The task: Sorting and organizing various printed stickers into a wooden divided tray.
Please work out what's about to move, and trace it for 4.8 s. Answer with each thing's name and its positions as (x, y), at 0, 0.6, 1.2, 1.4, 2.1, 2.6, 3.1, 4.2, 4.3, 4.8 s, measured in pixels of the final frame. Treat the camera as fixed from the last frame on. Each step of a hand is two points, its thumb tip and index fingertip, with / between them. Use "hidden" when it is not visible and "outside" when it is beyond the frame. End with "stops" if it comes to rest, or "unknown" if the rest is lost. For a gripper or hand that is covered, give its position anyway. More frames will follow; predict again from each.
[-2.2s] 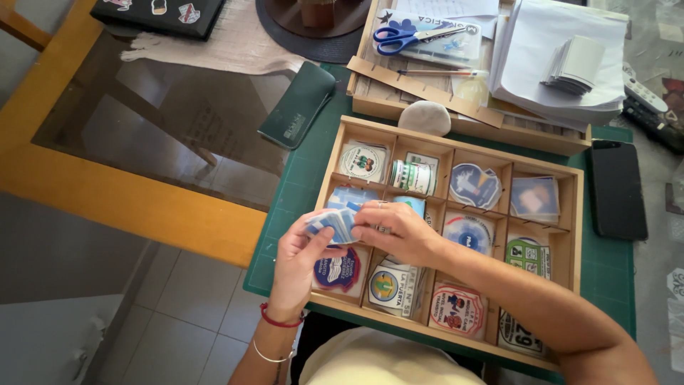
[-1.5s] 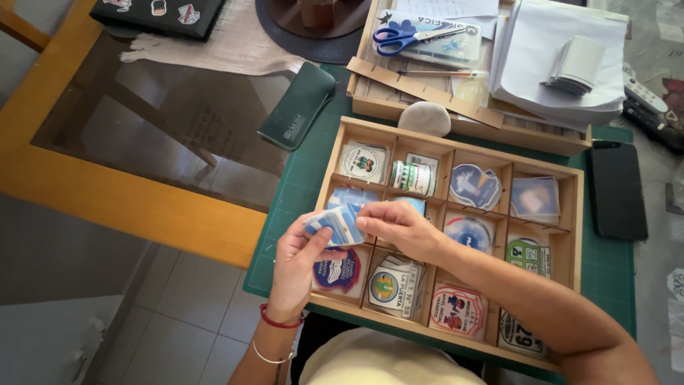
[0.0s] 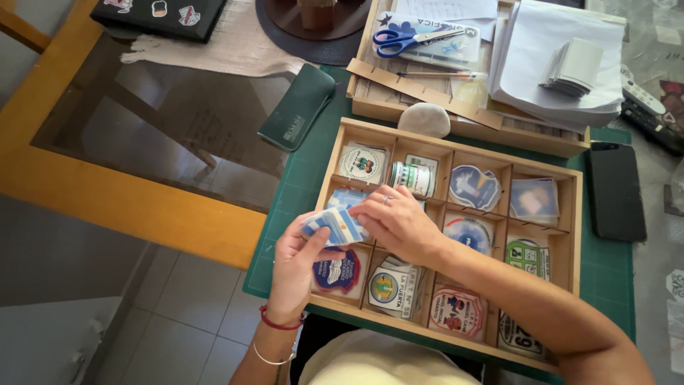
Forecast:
left hand: (327, 229)/(328, 211) (332, 230)/(333, 214) (328, 229)/(328, 213) (328, 229)/(329, 212) (330, 229)/(333, 213) (331, 230)/(334, 213) (328, 228)/(333, 215) (334, 232)/(344, 219) (337, 233)/(345, 220) (329, 229)/(336, 217)
right hand: (358, 218)/(356, 221) (354, 226)/(359, 224) (359, 217)/(351, 204) (356, 220)/(363, 221) (351, 230)/(348, 230) (364, 212)/(361, 210) (362, 215)/(368, 207) (354, 233)/(352, 235) (353, 232)/(353, 235) (360, 211)/(355, 214)

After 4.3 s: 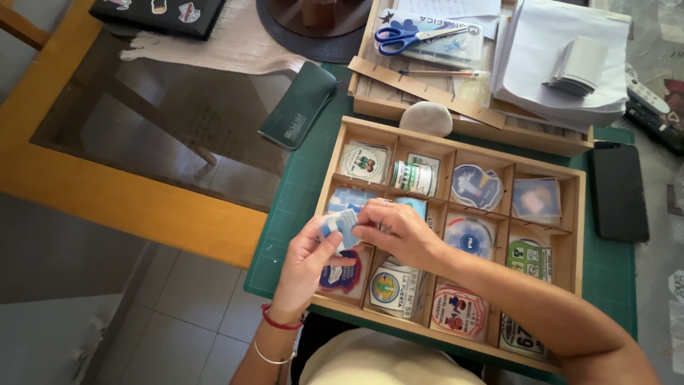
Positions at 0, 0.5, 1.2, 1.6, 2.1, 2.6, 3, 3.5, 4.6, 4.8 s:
stack of blue and white flag stickers: (339, 229) (333, 226) (331, 226) (330, 227) (333, 225) (325, 224) (325, 227) stops
left hand: (339, 232)/(347, 219) (330, 229)/(337, 217) (329, 229)/(335, 214) (325, 226)/(332, 212) (332, 229)/(334, 213) (325, 227)/(327, 212) (325, 227)/(327, 213) (328, 229)/(336, 216) stops
right hand: (354, 232)/(355, 234) (362, 210)/(357, 214) (365, 214)/(351, 200) (361, 218)/(348, 200) (354, 229)/(350, 230) (363, 209)/(367, 210) (357, 223)/(368, 217) (355, 232)/(349, 232) (361, 210)/(367, 207) (360, 212)/(358, 192)

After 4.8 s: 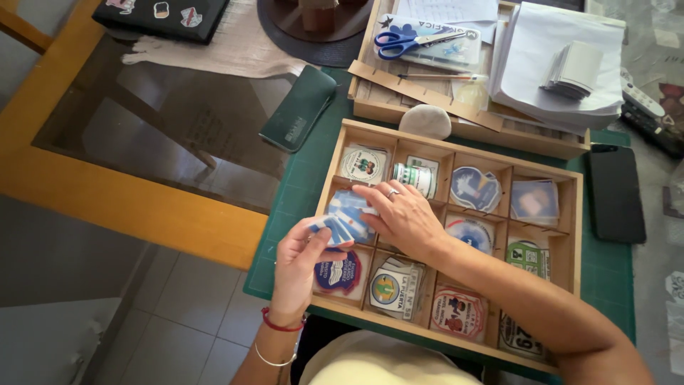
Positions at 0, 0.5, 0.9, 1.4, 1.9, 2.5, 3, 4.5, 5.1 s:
left hand: (329, 228)/(334, 217) (334, 232)/(336, 217) (334, 233)/(336, 217) (332, 232)/(336, 217) (329, 232)/(335, 218) (331, 232)/(339, 221) (332, 233)/(339, 221) (327, 225)/(336, 213) (313, 225)/(318, 209)
right hand: (360, 214)/(359, 194) (350, 243)/(351, 236) (354, 234)/(360, 229) (364, 213)/(361, 212) (362, 219)/(354, 202) (358, 240)/(347, 232) (353, 240)/(353, 234) (356, 228)/(351, 221) (347, 279)/(348, 253)

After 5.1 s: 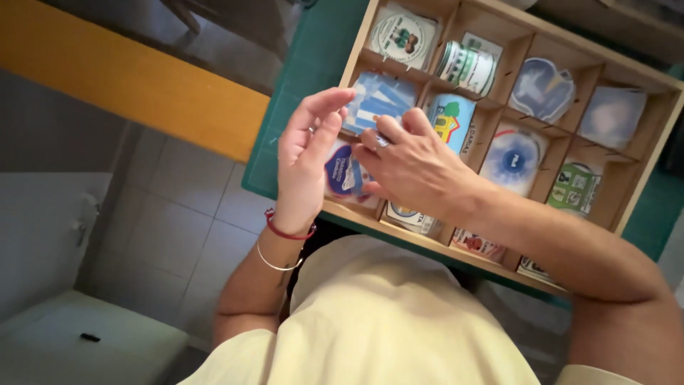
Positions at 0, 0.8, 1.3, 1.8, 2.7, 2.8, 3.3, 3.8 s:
blue and white flag sticker: hidden hidden (379, 152) (384, 99) (388, 95) stops
left hand: (338, 113)/(346, 90) (341, 117)/(351, 95) (341, 118)/(350, 98) (344, 119)/(354, 98) (362, 145)/(371, 143) (364, 155)/(367, 151) (351, 169)/(358, 145) (345, 182)/(351, 150)
right hand: (365, 184)/(370, 154) (365, 184)/(372, 152) (381, 153)/(394, 135) (395, 111)/(396, 90) (532, 134)/(538, 97) (586, 137)/(596, 103) (627, 180)/(635, 154) (599, 212)/(614, 182)

